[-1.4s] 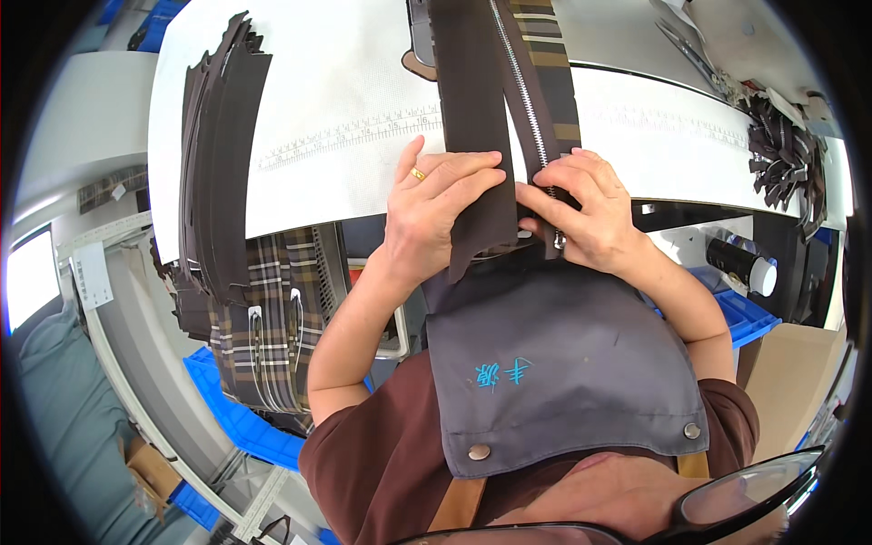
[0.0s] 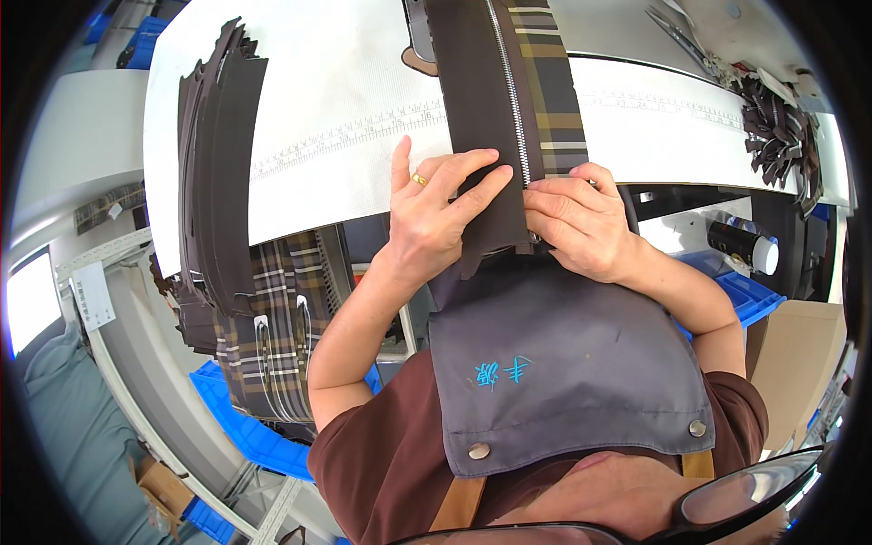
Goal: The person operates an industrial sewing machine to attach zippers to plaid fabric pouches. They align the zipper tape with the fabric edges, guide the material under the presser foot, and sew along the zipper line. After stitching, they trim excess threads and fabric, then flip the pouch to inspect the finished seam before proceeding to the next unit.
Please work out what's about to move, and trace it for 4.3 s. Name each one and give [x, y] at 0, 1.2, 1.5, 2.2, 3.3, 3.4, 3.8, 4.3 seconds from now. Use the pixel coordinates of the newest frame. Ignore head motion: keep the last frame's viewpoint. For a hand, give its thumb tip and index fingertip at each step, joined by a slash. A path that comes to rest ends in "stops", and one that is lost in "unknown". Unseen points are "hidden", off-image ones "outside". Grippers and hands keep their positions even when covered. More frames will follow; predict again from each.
plaid fabric panel with zipper: [545, 102] [542, 84] [539, 81] [536, 82] [530, 67] [527, 66] [517, 96] [509, 106]
dark brown fabric strip: [481, 123] [481, 119] [486, 123] [479, 111] [479, 102] [477, 95] [472, 70] [454, 0]
left hand: [477, 197]/[504, 172] [465, 206]/[505, 180] [468, 84]/[476, 57] [486, 47]/[498, 20] [486, 64]/[483, 20] [486, 61]/[481, 15] [483, 54]/[481, 18] [478, 43]/[480, 13]
right hand: [539, 220]/[528, 212] [557, 195]/[529, 170] [554, 207]/[526, 178] [556, 220]/[527, 196] [544, 190]/[522, 150] [543, 187]/[520, 146] [534, 129]/[509, 90] [519, 58]/[501, 29]

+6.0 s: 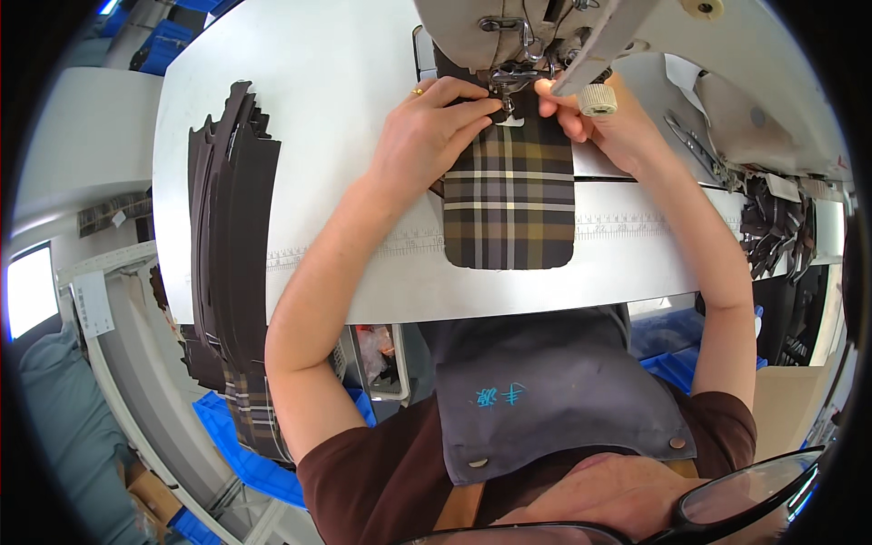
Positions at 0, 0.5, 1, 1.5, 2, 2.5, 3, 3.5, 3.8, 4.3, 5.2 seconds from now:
plaid fabric panel with zipper: [510, 188] [507, 186] [508, 185] [478, 151] [503, 158] [499, 158] [501, 174] [500, 174] [497, 165] [504, 162] [504, 158]
left hand: [484, 121]/[495, 104] [480, 118]/[492, 103] [484, 112]/[488, 91] [475, 98]/[482, 88] [479, 95]/[479, 90] [485, 101]/[484, 91] [476, 115]/[492, 102] [458, 124]/[489, 108] [456, 112]/[485, 98] [455, 105]/[482, 94] [413, 35]/[428, 20]
right hand: [554, 84]/[538, 94] [530, 113]/[516, 95] [512, 112]/[507, 90] [486, 204]/[479, 186] [531, 220]/[519, 205] [528, 226]/[515, 207] [532, 124]/[522, 107] [545, 132]/[510, 112] [543, 122]/[513, 101] [536, 110]/[510, 92] [542, 127]/[524, 107]

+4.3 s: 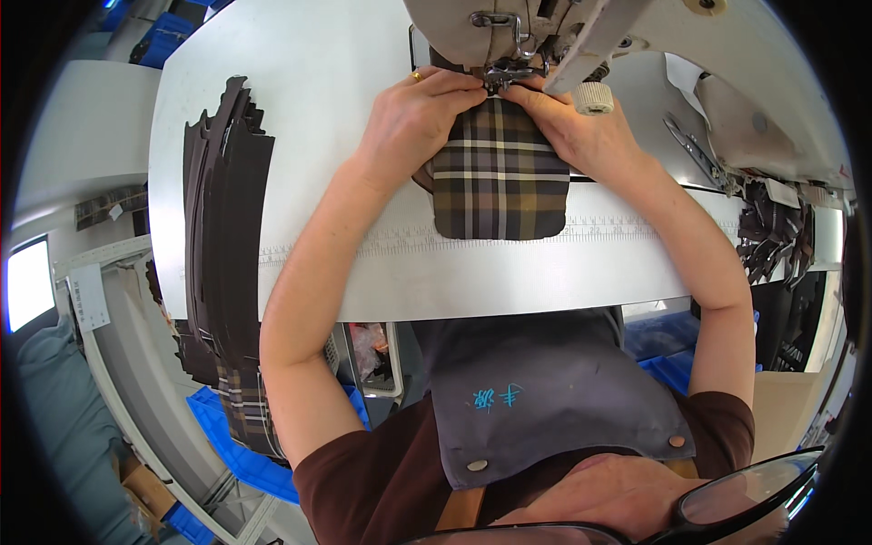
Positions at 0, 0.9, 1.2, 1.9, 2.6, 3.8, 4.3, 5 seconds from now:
plaid fabric panel with zipper: [500, 161] [500, 156] [493, 154] [308, 112] [424, 195] [488, 190] stops
dark brown fabric strip: hidden hidden hidden [312, 147] [465, 249] [553, 236] [548, 239] [544, 220]
left hand: [452, 102]/[480, 91] [411, 30]/[427, 16] [471, 12]/[470, 2] [205, 197]/[218, 166] [441, 293]/[455, 206] [513, 296]/[542, 232] [474, 157]/[481, 133] [472, 133]/[480, 113]
right hand: [534, 108]/[507, 90] [540, 126]/[521, 105] [541, 135]/[528, 110] [552, 73]/[561, 76] [515, 142]/[507, 100] [529, 185]/[519, 174] [534, 175]/[518, 162] [532, 134]/[517, 121]

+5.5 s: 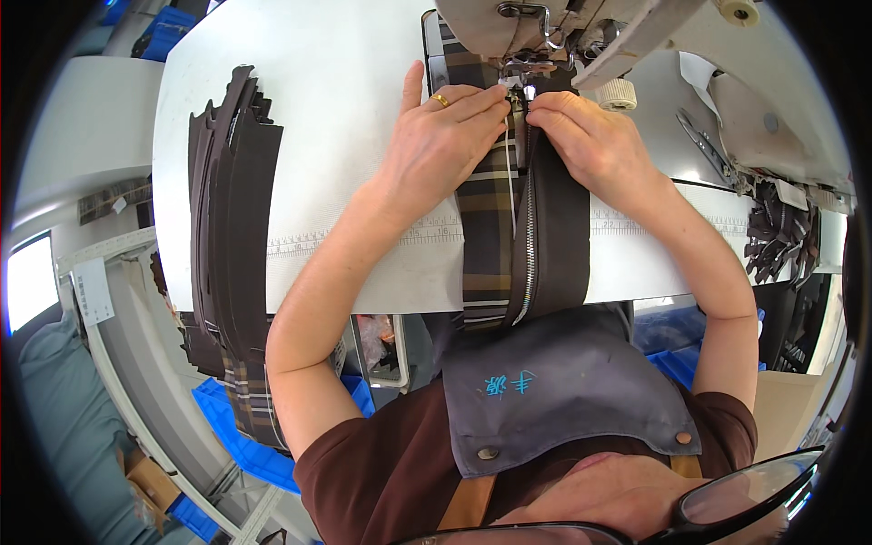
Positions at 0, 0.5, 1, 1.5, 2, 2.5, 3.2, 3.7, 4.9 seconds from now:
plaid fabric panel with zipper: [510, 184] [520, 186] [513, 184] [512, 175] [511, 169] [506, 192] [525, 198] stops
dark brown fabric strip: hidden hidden hidden hidden [258, 221] [410, 236] [462, 218] [463, 207] [465, 211]
left hand: [498, 130]/[500, 109] [494, 193]/[506, 171] [490, 134]/[504, 108] [471, 153]/[471, 131] [246, 149]/[235, 155] [377, 217]/[396, 178] [464, 141]/[497, 111] [470, 133]/[497, 109] [470, 137]/[509, 114]
right hand: [552, 133]/[538, 114] [533, 154]/[522, 124] [526, 163]/[517, 123] [543, 152]/[523, 114] [543, 146]/[523, 111] [530, 154]/[519, 124] [527, 162]/[523, 130] [525, 167]/[524, 130] [533, 158]/[531, 132]

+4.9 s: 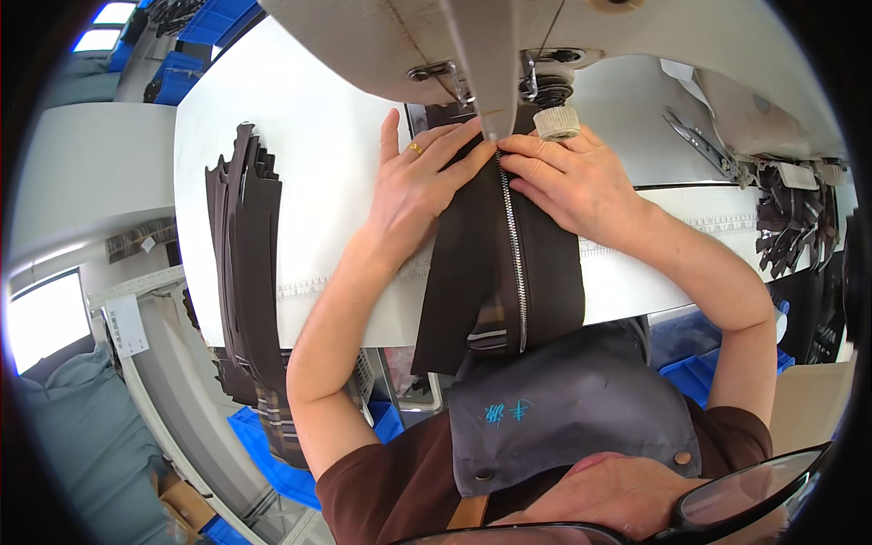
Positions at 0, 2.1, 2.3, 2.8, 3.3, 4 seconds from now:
dark brown fabric strip: [549, 243] [542, 226] [545, 231] stops
left hand: [457, 173]/[491, 145] [478, 190]/[482, 136] [485, 188]/[491, 135] [487, 186]/[491, 134] [483, 182]/[491, 131] [455, 168]/[492, 129]

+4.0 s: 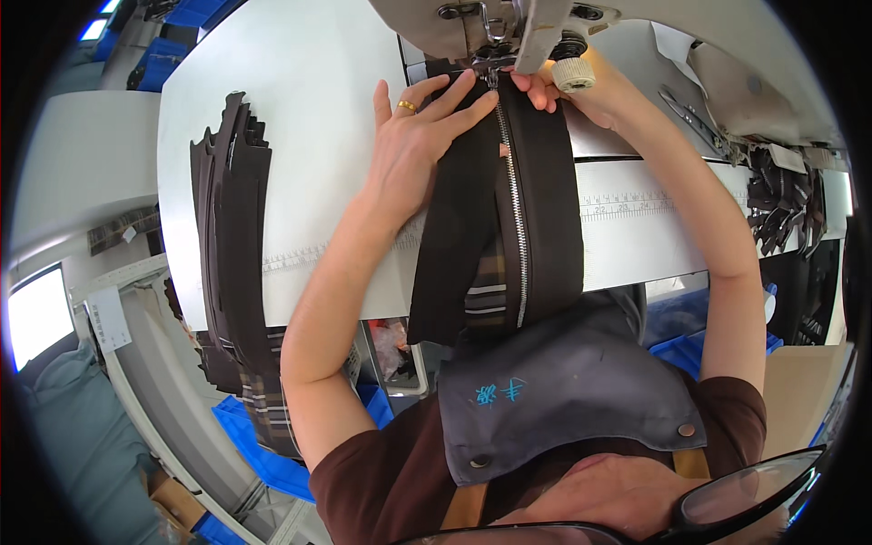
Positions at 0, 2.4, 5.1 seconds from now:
dark brown fabric strip: [549, 193] [546, 186] [542, 212]
dark brown fabric strip: [456, 211] [453, 210] [452, 244]
left hand: [452, 135]/[493, 96] [457, 133]/[485, 97] [461, 188]/[483, 156]

